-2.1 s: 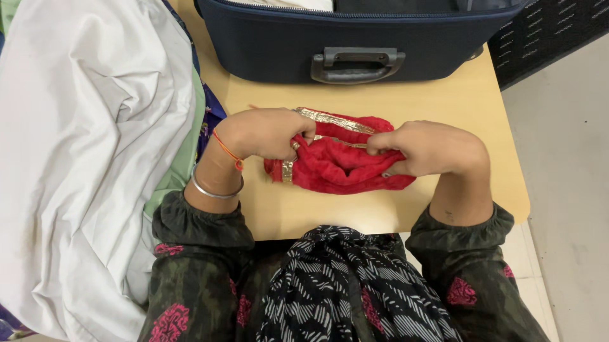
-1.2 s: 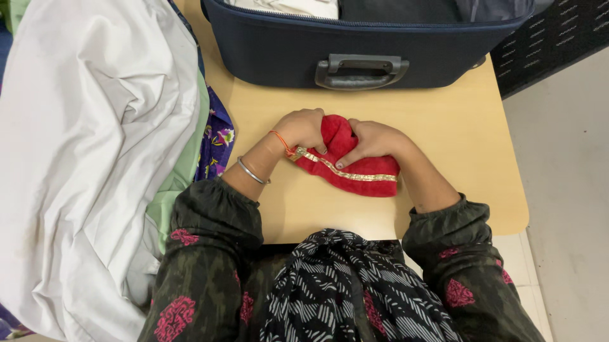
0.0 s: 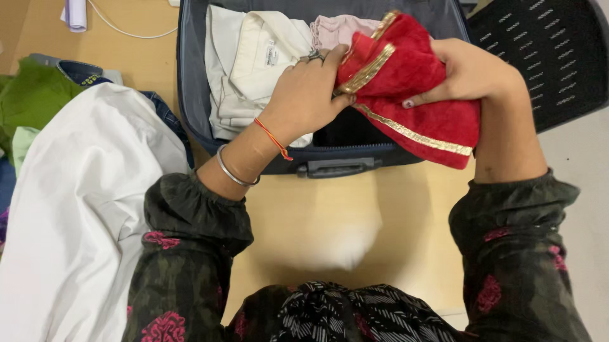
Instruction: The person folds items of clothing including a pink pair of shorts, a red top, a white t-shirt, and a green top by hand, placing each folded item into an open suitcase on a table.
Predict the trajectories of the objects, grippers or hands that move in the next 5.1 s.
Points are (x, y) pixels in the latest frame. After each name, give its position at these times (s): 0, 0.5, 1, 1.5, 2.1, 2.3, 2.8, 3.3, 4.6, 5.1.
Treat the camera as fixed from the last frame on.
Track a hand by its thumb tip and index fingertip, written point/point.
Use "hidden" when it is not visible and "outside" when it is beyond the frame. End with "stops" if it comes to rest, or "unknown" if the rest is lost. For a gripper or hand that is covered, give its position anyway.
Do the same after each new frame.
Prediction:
red garment with gold trim: (404, 87) (347, 89) (302, 113) (302, 136) (337, 113) stops
white shirt: (81, 209) (81, 209) (81, 209) (81, 209) (81, 209) (81, 209) (155, 214) (227, 215) (362, 236) (460, 233)
left hand: (353, 97)/(342, 44) (299, 86)/(288, 64) (295, 99)/(288, 81) (286, 153)/(281, 153) (299, 101)/(295, 105) (298, 125)/(298, 88) (217, 155)/(216, 152) (368, 220)/(364, 211) (375, 194)/(366, 178) (464, 230)/(462, 195)
right hand: (412, 104)/(397, 64) (356, 128)/(332, 113) (287, 134)/(277, 124) (322, 153)/(302, 149) (302, 109)/(304, 103) (303, 130)/(312, 103) (290, 173)/(295, 156) (332, 174)/(311, 162) (416, 152)/(423, 150) (514, 143)/(525, 132)

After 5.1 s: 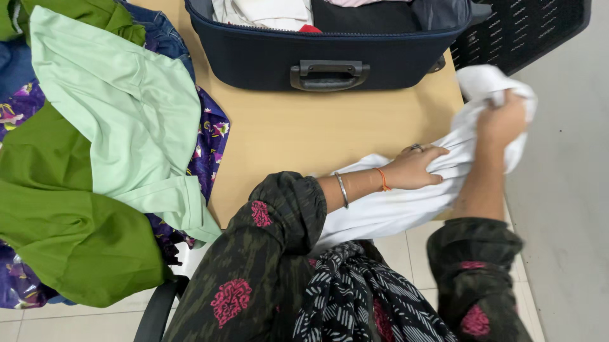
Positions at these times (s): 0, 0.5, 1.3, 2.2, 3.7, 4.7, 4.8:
white shirt: (433, 185) (522, 118) (416, 146) (418, 153) (420, 151) (423, 152) (425, 155)
left hand: (435, 178)/(438, 148) (432, 141)/(413, 98) (294, 90)/(278, 89) (307, 114)/(304, 105) (318, 100)/(311, 107) (315, 108)/(311, 103) (316, 108)/(311, 102)
right hand: (492, 101)/(503, 90) (522, 33)/(516, 22) (296, 119)/(302, 111) (321, 113)/(325, 100) (302, 145)/(318, 113) (331, 134)/(338, 106) (328, 138)/(337, 107)

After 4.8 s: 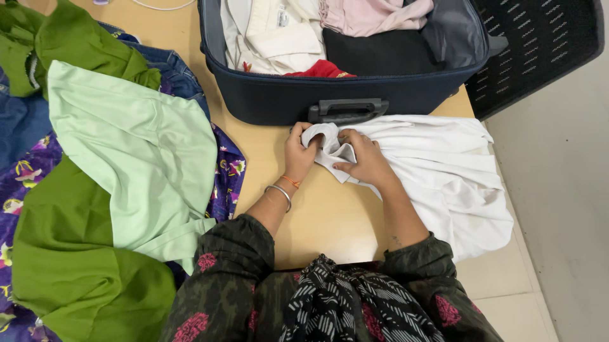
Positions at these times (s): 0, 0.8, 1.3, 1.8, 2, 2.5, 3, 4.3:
white shirt: (436, 173) (438, 163) (440, 160) (459, 163) (445, 163) (442, 166) (442, 142) (436, 63)
left hand: (320, 135)/(315, 130) (340, 160)/(356, 146) (346, 162)/(349, 153) (362, 134)/(365, 125) (360, 130)/(360, 121) (351, 125)/(348, 110) (376, 99)/(371, 90) unknown
right hand: (334, 165)/(341, 135) (355, 140)/(354, 129) (363, 131)/(370, 126) (396, 96)/(397, 90) (366, 115)/(366, 112) (368, 129)/(361, 121) (427, 160)/(421, 146) (492, 80)/(510, 68)

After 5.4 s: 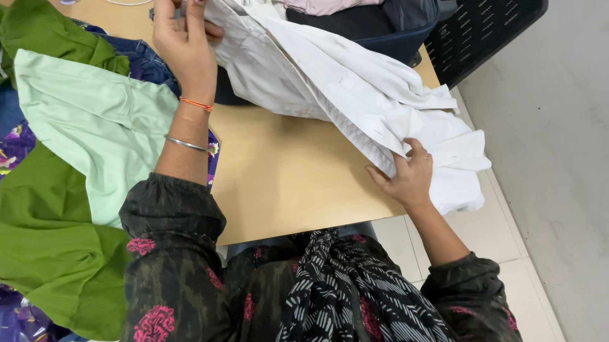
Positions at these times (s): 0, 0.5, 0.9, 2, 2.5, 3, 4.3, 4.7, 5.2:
white shirt: (352, 90) (306, 98) (271, 148) (267, 154) (329, 151) (365, 152) (333, 158) (325, 156) (327, 159)
left hand: outside (109, 42)/(113, 48) (35, 131)/(37, 134) (85, 104)/(79, 100) (343, 156)/(346, 137) (308, 130)/(313, 127) (314, 166)/(306, 133) (274, 141)/(241, 121) (261, 141)/(261, 142)
right hand: (380, 166)/(391, 150) (429, 177)/(432, 160) (449, 188)/(438, 178) (267, 169)/(274, 141) (355, 111)/(334, 107) (407, 136)/(412, 120) (321, 144)/(340, 122) (315, 144)/(334, 123) (312, 145)/(331, 126)

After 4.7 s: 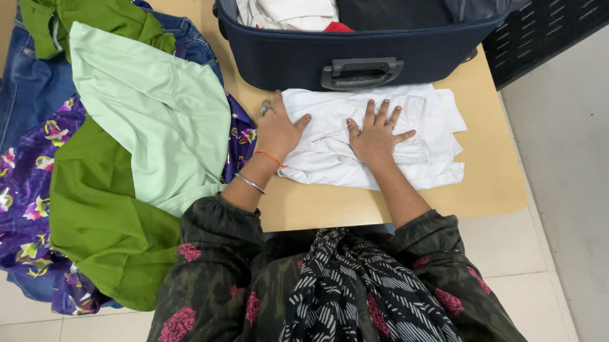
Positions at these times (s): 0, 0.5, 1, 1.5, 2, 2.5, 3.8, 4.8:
white shirt: (362, 136) (364, 139) (396, 133) (424, 136) (411, 141) (379, 144) (339, 143) (389, 142)
left hand: (310, 117)/(277, 95) (297, 116)/(295, 118) (369, 77)/(371, 78) (448, 120)/(452, 86) (433, 148)/(427, 99) (393, 157)/(390, 107) (308, 99)/(331, 111) (353, 93)/(398, 106)
right hand: (352, 122)/(373, 101) (349, 123)/(370, 104) (399, 111)/(398, 85) (475, 121)/(475, 110) (437, 100)/(452, 89) (394, 111)/(414, 98) (356, 117)/(384, 120) (425, 125)/(414, 118)

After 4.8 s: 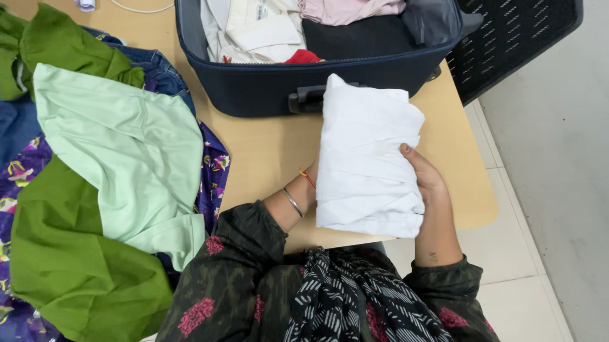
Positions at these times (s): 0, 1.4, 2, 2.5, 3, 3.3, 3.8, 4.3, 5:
white shirt: (369, 160) outside outside (365, 25) stops
mint green garment: (128, 152) (128, 152) (128, 152) (128, 152) (128, 152) (128, 152) (178, 144) (307, 116) (338, 161)
olive green garment: (76, 256) (76, 256) (76, 256) (76, 256) (76, 256) (76, 256) (79, 231) (191, 171) (171, 182)
left hand: (333, 115)/(376, 125) (348, 32)/(330, 10) (344, 9)/outside (344, 20)/(336, 22) (302, 112)/(310, 78) (252, 123)/(226, 94) (137, 106)/(88, 107) (312, 150)/(303, 122) (231, 146)/(225, 123)
right hand: (402, 142)/(393, 136) (384, 31)/(397, 29) (364, 57)/(358, 17) (373, 20)/(379, 20) (293, 146)/(300, 116) (290, 147)/(288, 137) (293, 147)/(292, 142) (317, 125)/(304, 119) (423, 105)/(413, 93)

